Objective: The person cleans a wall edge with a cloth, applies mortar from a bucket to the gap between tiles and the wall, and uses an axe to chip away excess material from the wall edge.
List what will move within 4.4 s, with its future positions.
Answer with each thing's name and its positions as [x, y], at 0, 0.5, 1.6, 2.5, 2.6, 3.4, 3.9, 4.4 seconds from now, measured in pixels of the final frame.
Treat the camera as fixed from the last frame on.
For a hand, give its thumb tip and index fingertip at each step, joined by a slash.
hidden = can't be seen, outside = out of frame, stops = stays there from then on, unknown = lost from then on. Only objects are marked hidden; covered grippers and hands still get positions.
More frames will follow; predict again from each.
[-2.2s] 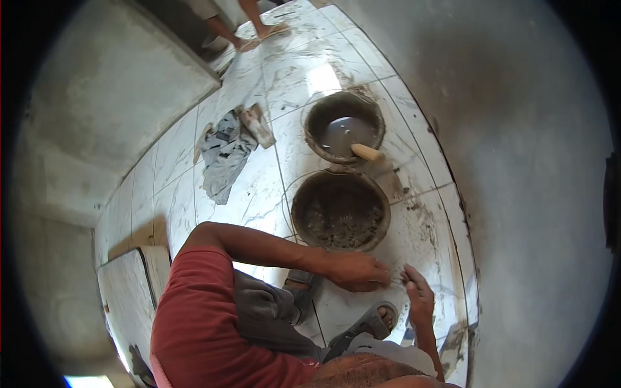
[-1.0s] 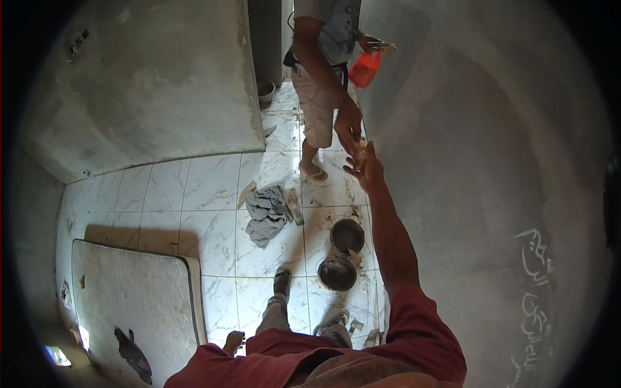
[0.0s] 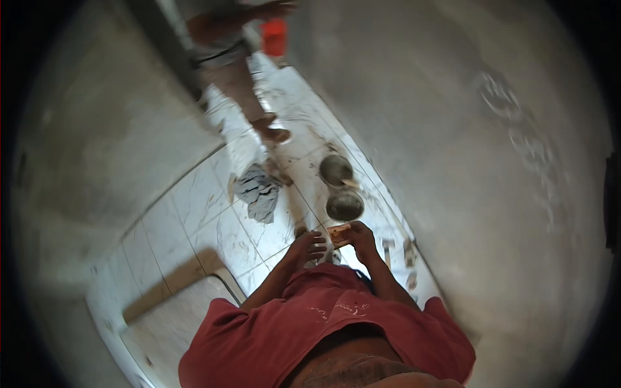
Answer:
small orange packet: [339, 234] [348, 257] hidden [364, 275] [359, 301] hidden hidden hidden
left hand: [314, 230]/[321, 231] [346, 256]/[349, 249] [289, 272]/[290, 269] [350, 248]/[354, 238] [348, 265]/[355, 258] [349, 264]/[347, 268] [279, 204]/[278, 207] [298, 215]/[296, 219]
right hand: [346, 227]/[344, 224] [363, 260]/[357, 256] [369, 273]/[367, 268] [373, 272]/[373, 274] [365, 299]/[364, 300] [338, 307]/[342, 307] [343, 296]/[350, 297] [343, 293]/[353, 293]

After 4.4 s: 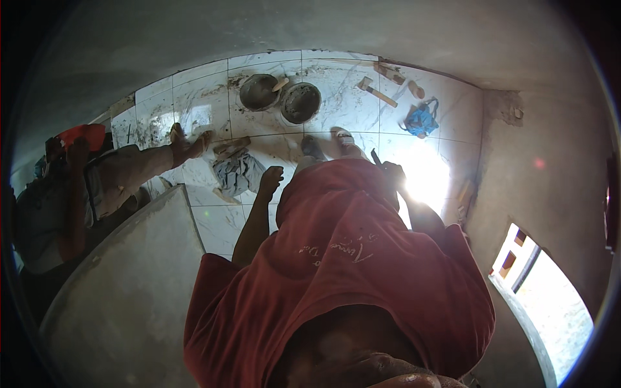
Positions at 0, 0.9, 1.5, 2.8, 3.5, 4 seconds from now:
left hand: [280, 165]/[282, 166] [279, 161]/[279, 160] [282, 174]/[281, 175] [374, 158]/[371, 159] [332, 113]/[329, 106] [329, 113]/[326, 106]
right hand: [380, 172]/[387, 162] [394, 168]/[395, 156] [401, 165]/[399, 154] [394, 132]/[394, 132] [361, 90]/[359, 85] [387, 89]/[386, 85]

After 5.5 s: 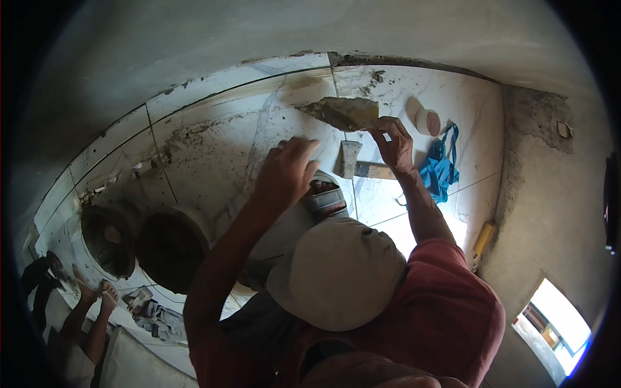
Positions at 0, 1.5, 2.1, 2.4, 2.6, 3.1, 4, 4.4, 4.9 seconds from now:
large mortar-stained yellow sponge: [343, 113] [291, 125] [289, 129] [300, 129] [309, 143] [374, 119] hidden hidden hidden
small yellow sponge piece: hidden hidden hidden [293, 118] [355, 72] [317, 83] [151, 100] stops
left hand: [317, 164]/[314, 143] [284, 134]/[280, 129] [279, 133]/[271, 130] [290, 139]/[283, 131] [300, 148]/[293, 141] [360, 117]/[348, 102] [239, 354]/[222, 337] [229, 360]/[213, 345] [235, 368]/[220, 354]
right hand: [373, 127]/[378, 119] [287, 126]/[286, 122] [288, 129]/[283, 118] [294, 116]/[294, 113] [347, 68]/[346, 67] [318, 94]/[308, 76] [153, 110]/[156, 104] [152, 114]/[148, 109] [149, 104]/[146, 101]

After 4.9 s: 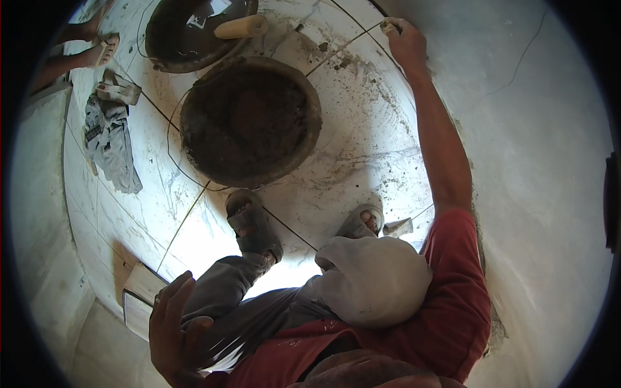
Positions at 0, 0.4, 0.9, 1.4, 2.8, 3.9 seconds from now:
small yellow sponge piece: [389, 28] [377, 23] [380, 32] [394, 44] [387, 32] [463, 161]
left hand: [211, 320]/[187, 280] [216, 314]/[193, 274] [217, 316]/[187, 275] [247, 297]/[217, 249] [234, 325]/[205, 284] [251, 303]/[233, 248]
right hand: [389, 24]/[387, 17] [379, 21]/[375, 17] [380, 36]/[376, 33] [381, 52]/[382, 54] [370, 41]/[375, 35] [447, 161]/[454, 150]

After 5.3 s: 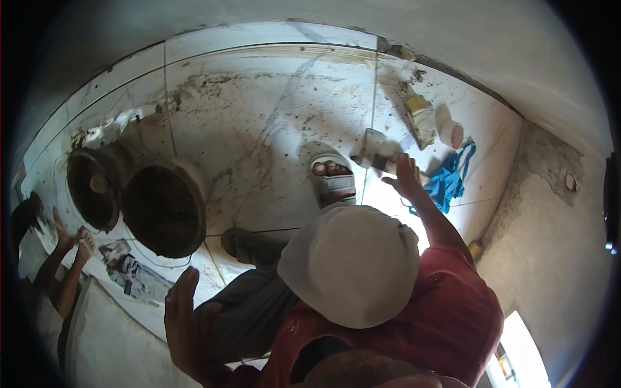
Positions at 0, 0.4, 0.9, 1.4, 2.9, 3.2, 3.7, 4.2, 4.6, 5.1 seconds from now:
wooden-handled axe: [385, 163] [370, 82] [372, 60] [369, 46] [372, 46] [375, 46] [364, 67] [166, 56] [160, 65] [280, 38]
left hand: [221, 305]/[191, 272] [224, 304]/[195, 274] [222, 307]/[195, 276] [219, 305]/[193, 273] [221, 305]/[197, 272] [222, 308]/[197, 275] [223, 307]/[197, 275] [238, 338]/[206, 311] [241, 345]/[210, 322] [237, 329]/[204, 301]
right hand: [386, 172]/[399, 156] [384, 103]/[394, 88] [385, 77]/[395, 65] [387, 59]/[397, 52] [396, 58]/[401, 51] [396, 59]/[402, 52] [381, 82]/[384, 74] [191, 55]/[200, 39] [191, 53]/[201, 42] [318, 40]/[320, 29]

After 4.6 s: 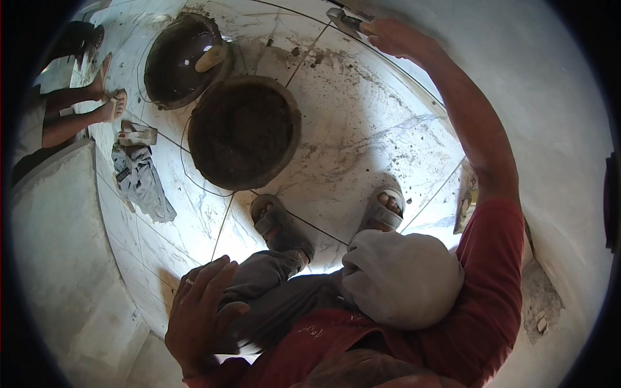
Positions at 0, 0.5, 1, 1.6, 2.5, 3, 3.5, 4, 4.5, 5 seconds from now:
wooden-handled axe: [350, 22] [444, 89] [496, 164] [449, 214] [440, 229] [438, 226] [445, 221] [442, 232] stops
left hand: [252, 305]/[233, 263] [264, 288]/[255, 241] [268, 282]/[265, 235] [337, 110]/[344, 78] [345, 25]/[345, 12] [372, 49]/[369, 36] [388, 147]/[389, 145] [328, 198]/[331, 195] [254, 88]/[252, 67] [232, 52]/[233, 32]
right hand: [373, 37]/[384, 36] [459, 110]/[464, 102] [505, 183]/[510, 176] [441, 233]/[449, 229] [424, 238]/[438, 242] [421, 238]/[435, 237] [418, 223]/[427, 220] [382, 212]/[384, 200] [385, 208]/[388, 198] [406, 205]/[411, 196]

